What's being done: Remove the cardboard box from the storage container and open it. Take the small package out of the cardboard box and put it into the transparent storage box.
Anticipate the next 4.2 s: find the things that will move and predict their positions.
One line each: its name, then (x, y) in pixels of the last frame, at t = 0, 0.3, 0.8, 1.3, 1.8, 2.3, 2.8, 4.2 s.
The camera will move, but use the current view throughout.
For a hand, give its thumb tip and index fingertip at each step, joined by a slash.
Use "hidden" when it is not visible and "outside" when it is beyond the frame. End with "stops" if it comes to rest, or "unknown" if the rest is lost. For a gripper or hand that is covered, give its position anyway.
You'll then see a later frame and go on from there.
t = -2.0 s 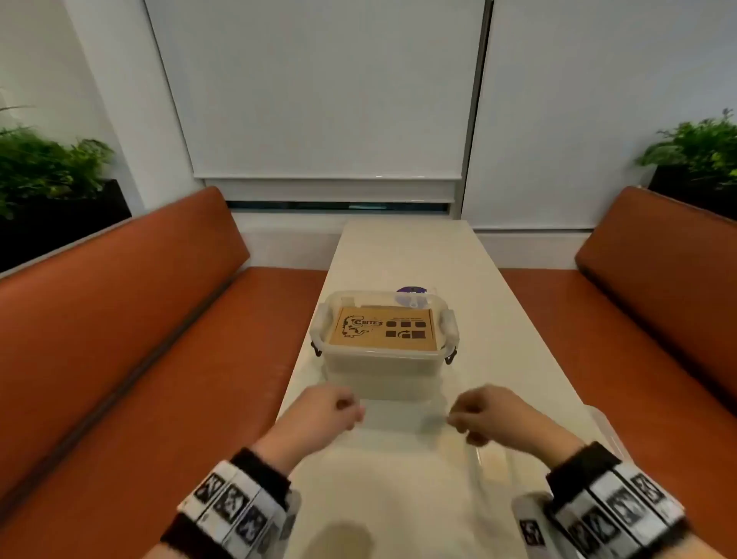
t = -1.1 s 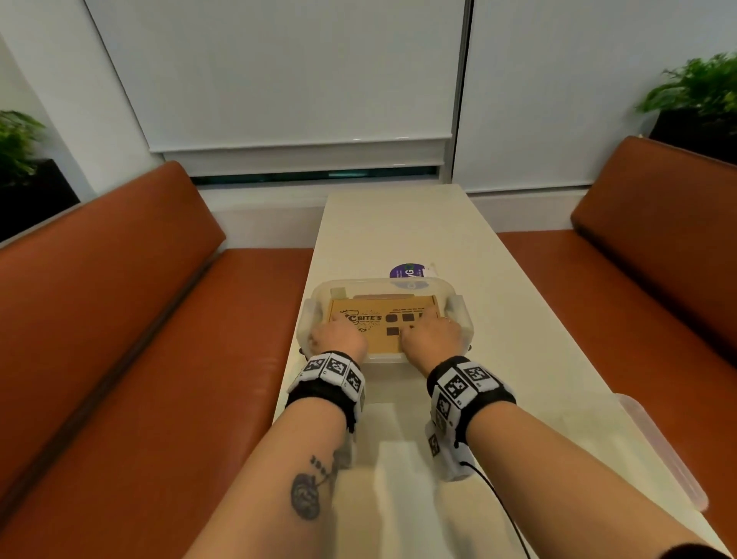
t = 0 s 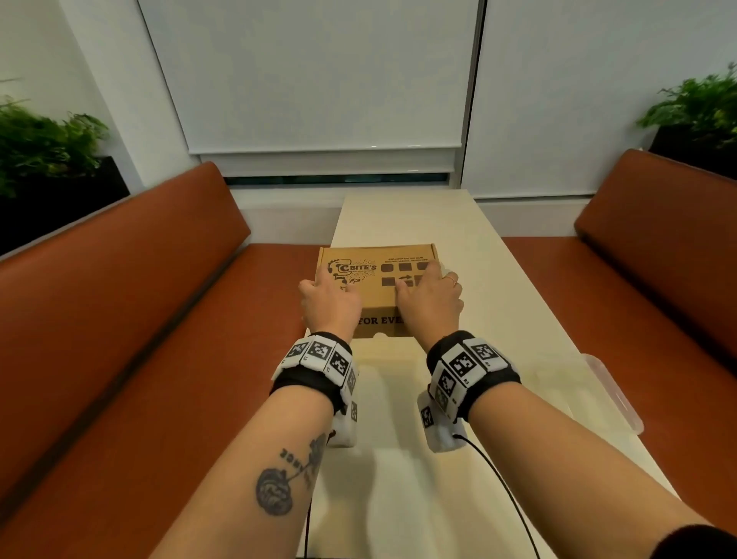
brown cardboard box: (378, 288) (375, 337) (379, 416) (385, 412) (386, 415) (383, 387) (387, 372) (390, 370)
left hand: (348, 284)/(325, 265) (345, 334)/(320, 317) (350, 409)/(330, 396) (316, 404)/(322, 391) (314, 407)/(328, 398) (339, 387)/(334, 380) (343, 308)/(322, 301) (354, 288)/(340, 290)
right hand: (400, 279)/(429, 265) (401, 330)/(431, 313) (402, 406)/(425, 380) (359, 467)/(366, 408) (375, 434)/(372, 396) (382, 315)/(391, 314) (395, 286)/(418, 277) (477, 278)/(468, 287)

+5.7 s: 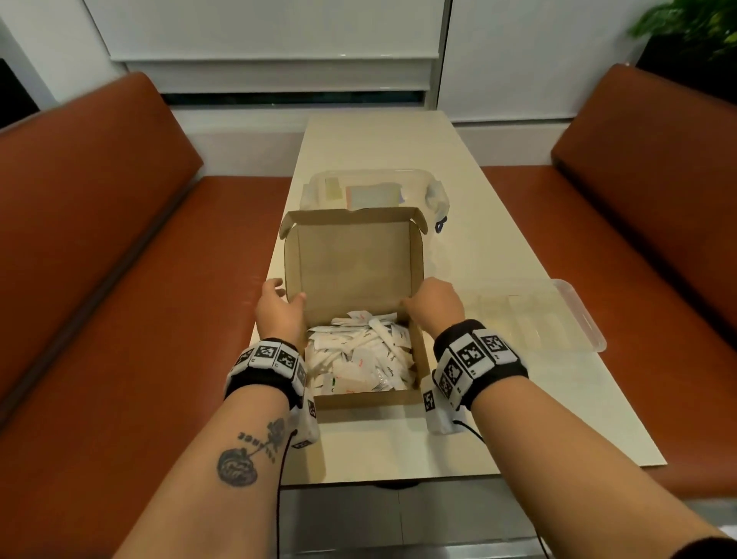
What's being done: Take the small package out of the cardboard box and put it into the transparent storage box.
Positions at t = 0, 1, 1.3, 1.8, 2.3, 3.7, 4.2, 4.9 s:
bunch of white packets: hidden (360, 354) (371, 328) (366, 300) (360, 307) (377, 299) (450, 296) (480, 294)
left hand: (299, 293)/(282, 285) (290, 338)/(298, 319) (316, 299)/(317, 297) (361, 282)/(372, 283) (366, 318)/(364, 304) (377, 307)/(378, 301) (450, 296)/(448, 291) (482, 294)/(483, 282)
right hand: (410, 301)/(415, 306) (349, 365)/(367, 336) (362, 326)/(369, 318) (356, 295)/(363, 292) (370, 302)/(367, 299) (389, 284)/(396, 286) (467, 287)/(457, 275) (531, 274)/(519, 252)

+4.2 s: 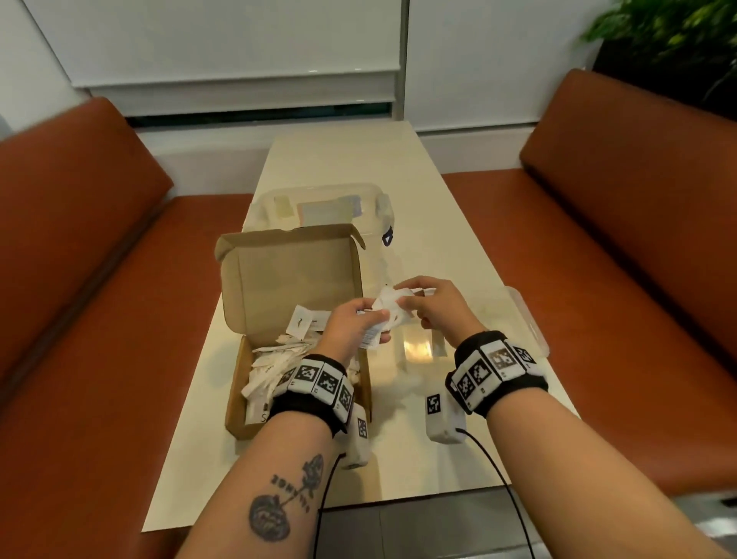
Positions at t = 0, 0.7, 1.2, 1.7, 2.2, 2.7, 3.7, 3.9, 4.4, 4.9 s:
bunch of white packets: (387, 312) (422, 307) (413, 318) (407, 306) (397, 293) (411, 296) (403, 291) (402, 288) (415, 289) (402, 286)
long white sachet: hidden hidden hidden hidden hidden hidden hidden hidden (432, 288) (428, 315)
left hand: (388, 311)/(386, 307) (423, 307)/(425, 295) (418, 301)/(423, 298) (421, 306)/(423, 302) (411, 291)/(411, 286) (430, 300)/(431, 294) (406, 281)/(405, 273) (401, 284)/(402, 273) (417, 284)/(425, 273) (397, 277)/(404, 264)
right hand: (403, 302)/(393, 290) (468, 284)/(456, 263) (449, 290)/(440, 256) (430, 309)/(429, 307) (445, 293)/(444, 289) (420, 274)/(416, 287) (414, 278)/(415, 287) (429, 281)/(424, 279) (431, 296)/(424, 285) (416, 316)/(421, 315)

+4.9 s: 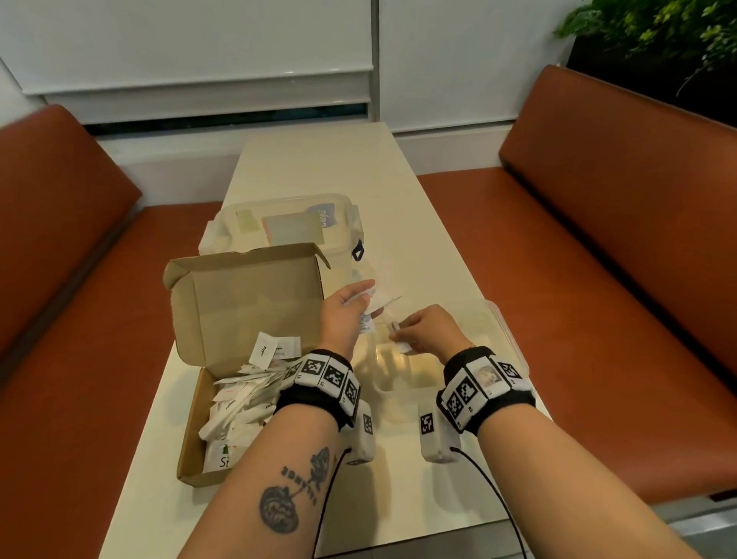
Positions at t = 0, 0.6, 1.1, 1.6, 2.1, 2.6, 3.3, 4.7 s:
bunch of white packets: (373, 307) (375, 308) (377, 308) (381, 313) (384, 317) (386, 322) (383, 329) (381, 314)
long white sachet: (400, 340) (391, 354) (384, 365) stops
long white sachet: hidden hidden hidden hidden (407, 307) (423, 291) (403, 302) (393, 363)
left hand: (367, 298)/(375, 283) (365, 299)/(371, 283) (366, 300)/(373, 284) (386, 305)/(374, 288) (385, 311)/(383, 299) (379, 314)/(390, 306) (390, 310)/(389, 312) (381, 311)/(373, 286)
right hand: (389, 339)/(395, 336) (389, 361)/(384, 360) (379, 373)/(379, 347) (404, 296)/(399, 296) (414, 305)/(412, 296) (438, 283)/(433, 268) (405, 302)/(411, 292) (409, 301)/(403, 301)

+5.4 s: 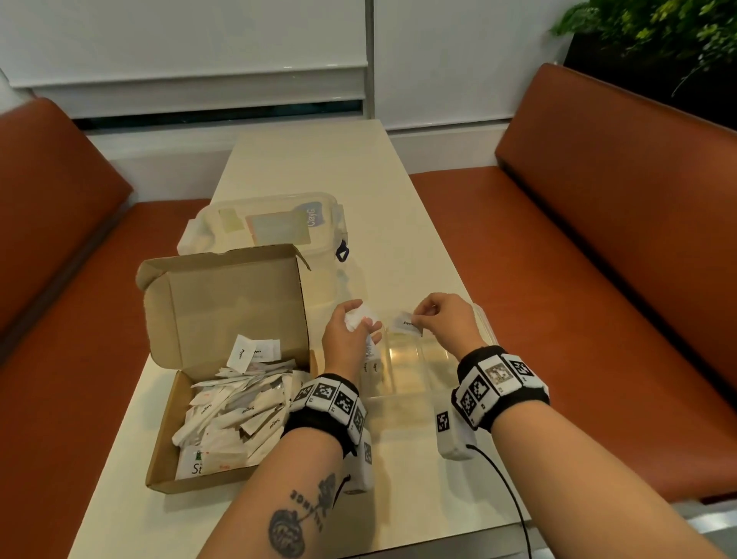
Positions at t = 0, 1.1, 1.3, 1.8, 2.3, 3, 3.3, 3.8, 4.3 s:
bunch of white packets: (360, 323) (373, 334) hidden hidden hidden (367, 330) (367, 336) (367, 350) (362, 352)
small white packet with dark print: (405, 324) (395, 344) (396, 342) stops
small white packet with red print: hidden hidden hidden hidden hidden (379, 317) (389, 323) (428, 335) (422, 338)
left hand: (366, 319)/(363, 302) (363, 344)/(386, 322) (375, 348)/(390, 342) (376, 364)/(387, 330) (373, 359)/(387, 332) (368, 313)/(372, 313) (373, 317)/(379, 316) (363, 320)/(365, 309) (363, 328)/(367, 317)
right hand: (415, 319)/(416, 317) (405, 332)/(405, 332) (407, 333)/(406, 334) (403, 332)/(405, 332) (404, 333)/(400, 334) (387, 313)/(385, 310) (389, 317)/(389, 314) (429, 333)/(426, 334) (425, 330)/(431, 331)

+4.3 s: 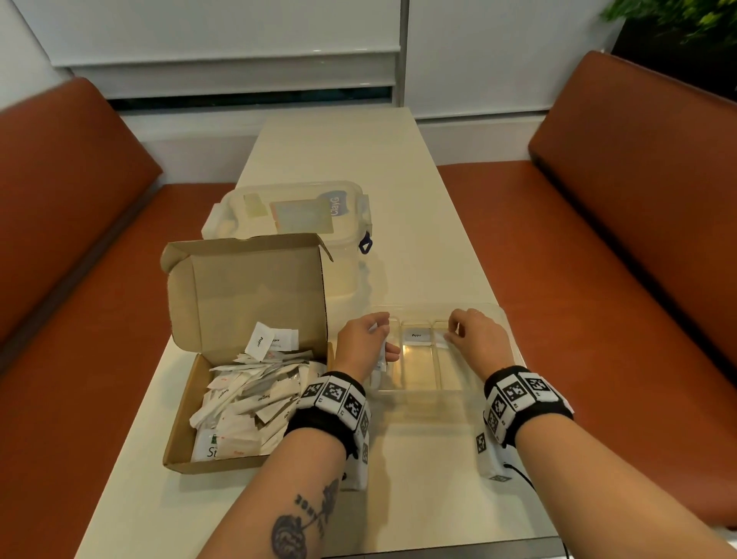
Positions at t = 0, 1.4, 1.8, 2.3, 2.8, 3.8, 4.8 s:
bunch of white packets: (381, 348) (381, 348) (391, 341) (388, 351) (388, 348) (377, 348) (395, 321)
small white packet with red print: hidden hidden hidden (398, 334) (409, 328) (439, 333) hidden
left hand: (383, 324)/(388, 312) (386, 327)/(391, 316) (390, 310)/(389, 298) (396, 310)/(386, 294) (405, 333)/(400, 325) (372, 316)/(376, 303) (387, 311)/(379, 285)
right hand: (447, 329)/(453, 331) (453, 325)/(464, 321) (406, 302)/(407, 306) (393, 328)/(395, 324) (408, 326)/(407, 322) (449, 331)/(452, 329) (395, 314)/(396, 322)

